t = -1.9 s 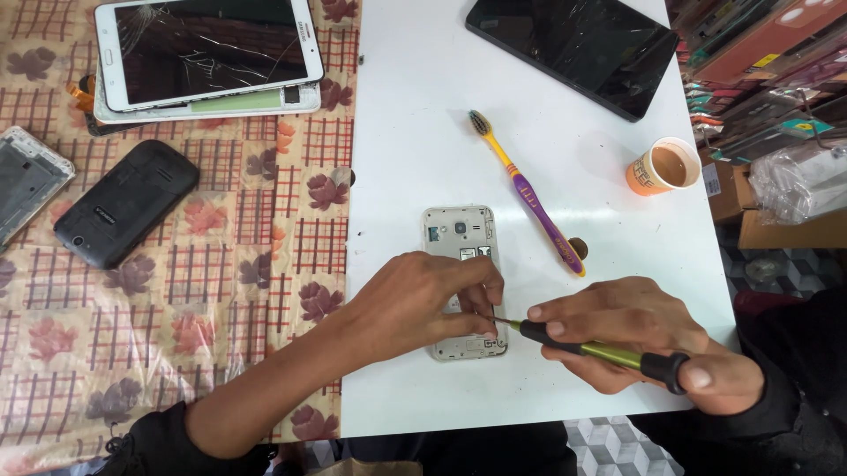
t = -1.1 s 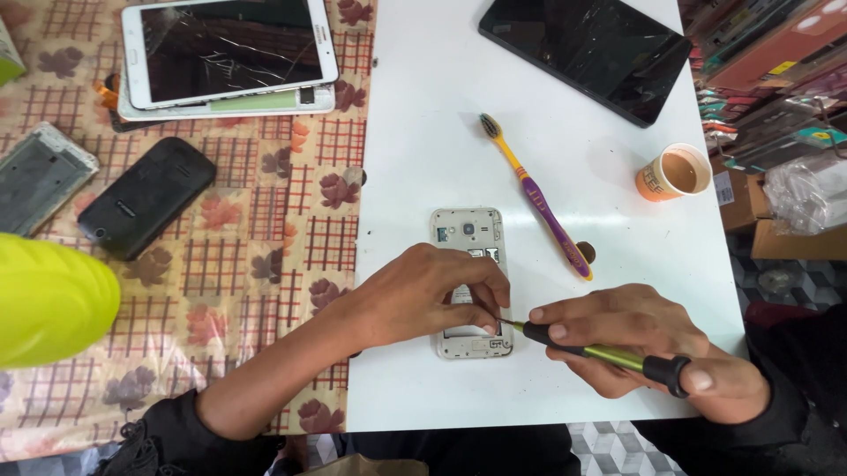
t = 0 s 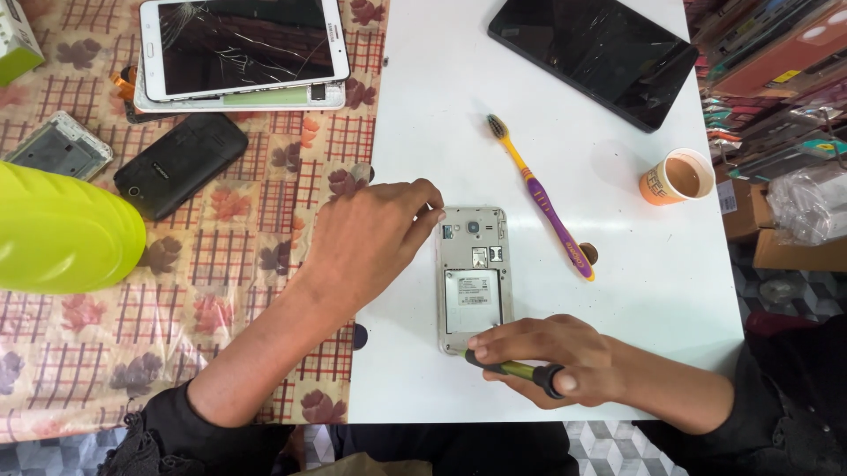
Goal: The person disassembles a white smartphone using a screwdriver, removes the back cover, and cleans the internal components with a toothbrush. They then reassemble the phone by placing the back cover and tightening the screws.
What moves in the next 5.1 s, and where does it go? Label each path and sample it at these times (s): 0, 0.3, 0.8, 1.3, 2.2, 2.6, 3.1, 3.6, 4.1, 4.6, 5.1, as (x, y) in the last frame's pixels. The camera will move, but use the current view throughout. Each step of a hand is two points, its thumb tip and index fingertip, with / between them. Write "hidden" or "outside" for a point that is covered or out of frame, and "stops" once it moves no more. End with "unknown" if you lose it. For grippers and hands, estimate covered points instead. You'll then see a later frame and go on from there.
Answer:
green and black screwdriver: (511, 369) (507, 361) (506, 368) (506, 375) (507, 367) (505, 378) (504, 364) (508, 388) (504, 375) stops
left hand: (435, 212)/(426, 209) (431, 215)/(419, 204) (371, 234)/(365, 230) (352, 214)/(360, 212) (469, 296)/(470, 290) (474, 318)/(477, 307) (476, 322)/(477, 309) (480, 314)/(481, 310) stops
right hand: (488, 373)/(538, 368) (490, 368)/(542, 361) (526, 394)/(500, 358) (506, 388)/(493, 363) (502, 369)/(487, 359) (515, 395)/(483, 365) (512, 394)/(484, 360) (533, 403)/(483, 374) (499, 405)/(508, 384) (488, 378)/(522, 378) (485, 398)/(518, 373)

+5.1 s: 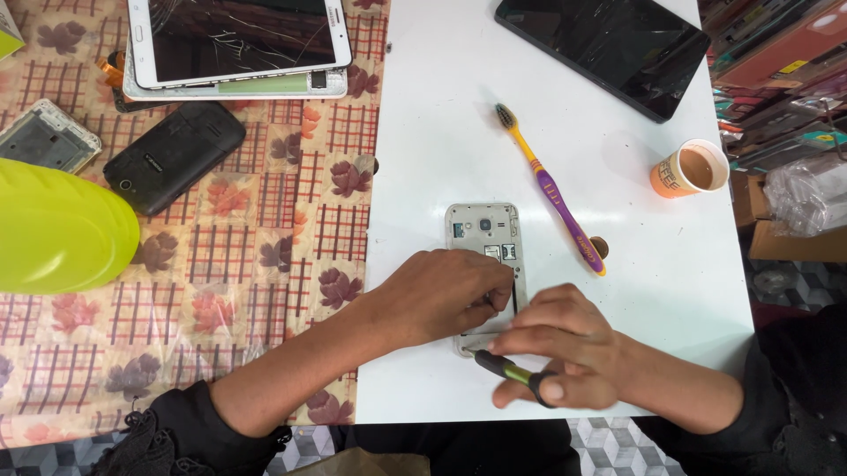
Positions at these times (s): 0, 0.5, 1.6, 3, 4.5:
green and black screwdriver: (512, 372) (602, 336) (620, 319) (574, 271) (556, 263)
left hand: (488, 312)/(489, 307) (497, 307)/(511, 287) (499, 294)/(520, 250) (475, 245)/(481, 192) (474, 251)/(481, 205)
right hand: (493, 398)/(531, 375) (592, 359)/(577, 318) (674, 342)/(578, 312) (552, 275)/(612, 252) (540, 296)/(580, 247)

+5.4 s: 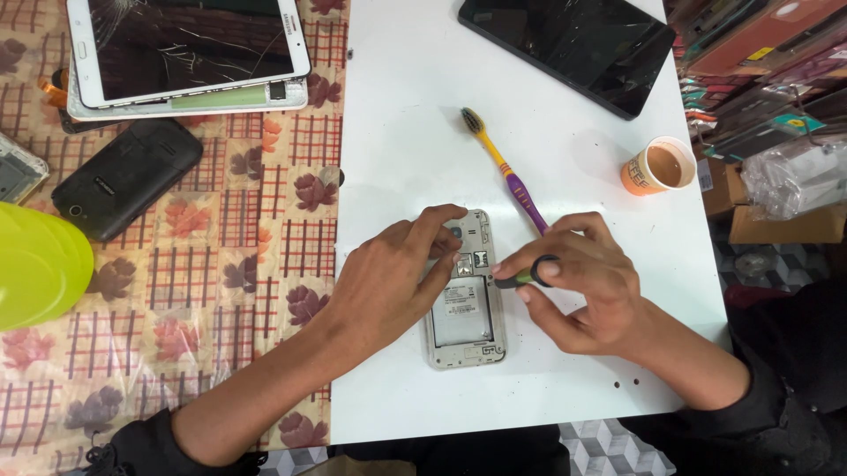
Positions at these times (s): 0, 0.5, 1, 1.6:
green and black screwdriver: (524, 276) (523, 285) (526, 283) (500, 309)
left hand: (451, 258)/(454, 214) (451, 259)/(455, 215) (457, 263)/(459, 223) (491, 319)/(502, 290)
right hand: (516, 286)/(538, 265) (504, 297)/(539, 273) (500, 305)/(549, 267) (509, 368)/(502, 321)

